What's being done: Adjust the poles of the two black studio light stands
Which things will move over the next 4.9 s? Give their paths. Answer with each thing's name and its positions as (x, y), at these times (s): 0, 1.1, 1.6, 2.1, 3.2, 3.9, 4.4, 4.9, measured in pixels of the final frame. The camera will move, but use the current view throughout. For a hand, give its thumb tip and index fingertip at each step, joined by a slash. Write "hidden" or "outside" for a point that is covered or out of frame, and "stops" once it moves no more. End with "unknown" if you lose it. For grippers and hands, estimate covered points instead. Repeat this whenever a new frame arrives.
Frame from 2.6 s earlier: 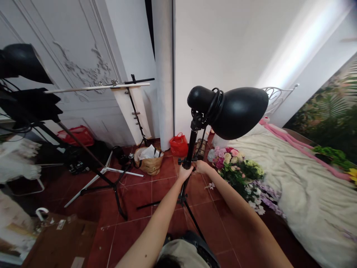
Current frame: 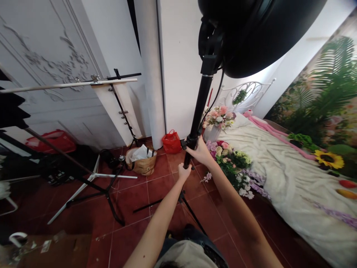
right hand: (187, 149)/(190, 137) (199, 166)/(197, 161) (195, 168)/(193, 164) (193, 161)/(192, 162) (194, 169)/(190, 164) unknown

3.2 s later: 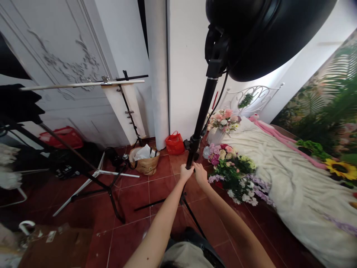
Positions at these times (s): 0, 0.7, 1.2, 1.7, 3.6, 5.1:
black light stand with dome reflector lamp: (198, 130) (198, 133) (198, 130) (198, 132) (207, 201) hidden
left hand: (193, 166)/(192, 169) (194, 167)/(192, 170) (193, 167)/(192, 170) (193, 167)/(192, 170) outside unknown

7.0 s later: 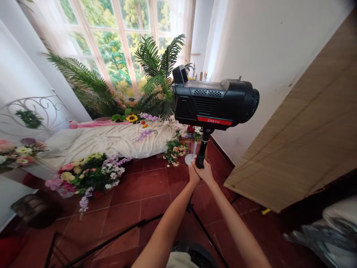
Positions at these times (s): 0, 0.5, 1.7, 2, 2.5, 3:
black light stand with ZHEYU LED light: (202, 149) (204, 147) (206, 138) stops
right hand: (193, 163)/(195, 159) (193, 159)/(195, 158) (203, 160)/(206, 154) (205, 177)/(205, 177) (205, 174)/(206, 183) (204, 184)/(205, 186)

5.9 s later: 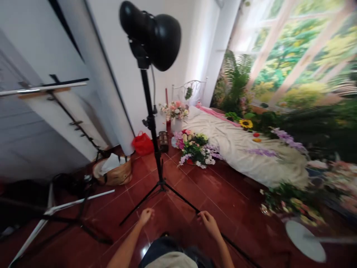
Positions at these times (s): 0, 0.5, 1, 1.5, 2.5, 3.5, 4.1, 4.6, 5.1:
black light stand with dome reflector lamp: (152, 121) (152, 121) (151, 114) (150, 118) (150, 120) (150, 116) (152, 117) (153, 124) (153, 129)
left hand: (155, 209)/(153, 213) (153, 154)/(149, 151) (159, 141)/(158, 145) (157, 142)/(157, 146) (157, 142)/(157, 146) (158, 142)/(157, 144) (160, 150)/(157, 148) unknown
right hand: (201, 213)/(199, 217) (168, 167)/(168, 175) (157, 143)/(161, 149) (159, 145)/(160, 150) (162, 150)/(161, 147) (143, 126)/(148, 117) (142, 125)/(150, 116) (147, 140)/(152, 133) (148, 145)/(153, 137)

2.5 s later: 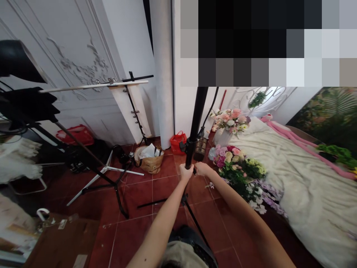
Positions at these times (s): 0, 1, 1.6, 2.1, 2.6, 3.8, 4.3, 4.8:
black light stand with dome reflector lamp: (194, 134) (195, 132) (195, 134) (193, 143) (191, 146) stops
left hand: (193, 165)/(191, 170) (193, 166)/(191, 169) (193, 175)/(190, 170) unknown
right hand: (195, 175)/(195, 171) (181, 149)/(191, 138) (180, 147)/(194, 138) (181, 162)/(189, 155) (181, 165)/(189, 158) (196, 170)/(195, 166) (198, 164)/(196, 163) (193, 164)/(192, 167)

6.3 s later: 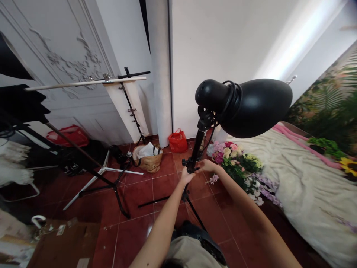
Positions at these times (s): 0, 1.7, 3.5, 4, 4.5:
black light stand with dome reflector lamp: (198, 144) (229, 212) hidden hidden hidden

